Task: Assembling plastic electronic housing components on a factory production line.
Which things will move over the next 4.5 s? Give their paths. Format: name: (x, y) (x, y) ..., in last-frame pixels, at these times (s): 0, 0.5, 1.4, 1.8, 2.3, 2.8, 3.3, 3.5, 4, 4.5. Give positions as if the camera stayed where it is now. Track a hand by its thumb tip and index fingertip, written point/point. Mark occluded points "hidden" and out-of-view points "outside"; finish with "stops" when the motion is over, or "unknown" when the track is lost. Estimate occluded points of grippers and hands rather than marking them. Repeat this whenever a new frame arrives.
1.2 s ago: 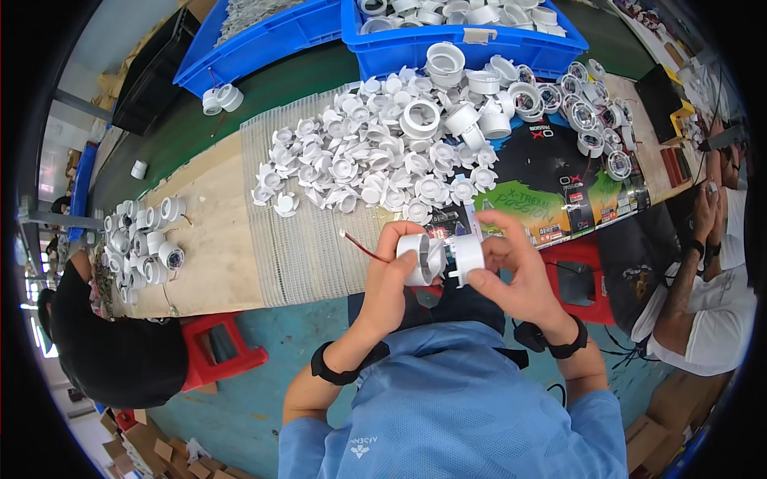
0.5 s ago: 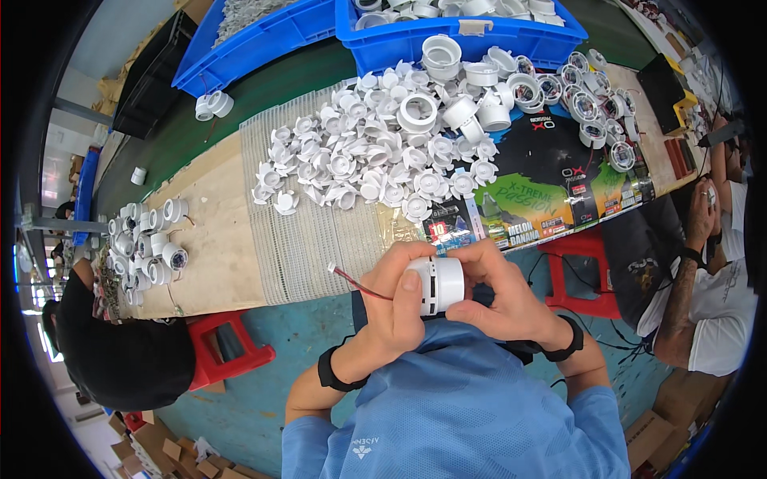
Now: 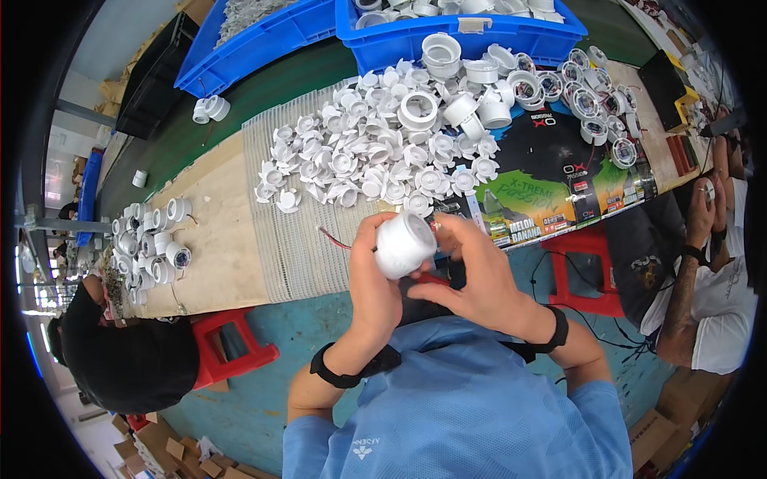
white motor base with red wire: (393, 255) (405, 282) (258, 86) stops
white cylindrical housing cover: (410, 238) (410, 273) (267, 91) stops
white plastic fan impeller: (272, 174) (272, 174) (286, 159) (260, 165) (397, 267) (401, 291) (395, 262) (417, 267) (436, 247) hidden
white motor base with red wire: (593, 131) (593, 131) (597, 131) (581, 149) (430, 268) (413, 288) (383, 254) (393, 270) (412, 252) (420, 271)
white cylindrical housing cover: (472, 127) (472, 127) (472, 127) (472, 127) (472, 127) (472, 127) (472, 127) (474, 126) (478, 219) (449, 269)
left hand: (368, 226)/(407, 223) (363, 237)/(410, 252) (291, 163)/(284, 140) (272, 159)/(275, 149) (393, 243)/(429, 217) (388, 249)/(434, 225) (410, 263)/(398, 237) (391, 252)/(397, 244) (398, 219)/(432, 225) (414, 240)/(435, 239)
right hand: (419, 284)/(437, 226) (420, 300)/(430, 250) (575, 146)/(593, 130) (572, 152)/(587, 130) (442, 296)/(437, 232) (427, 322)/(428, 253) (466, 166)/(468, 149) (475, 135)/(475, 133) (477, 238)/(485, 176) (453, 296)/(454, 242)

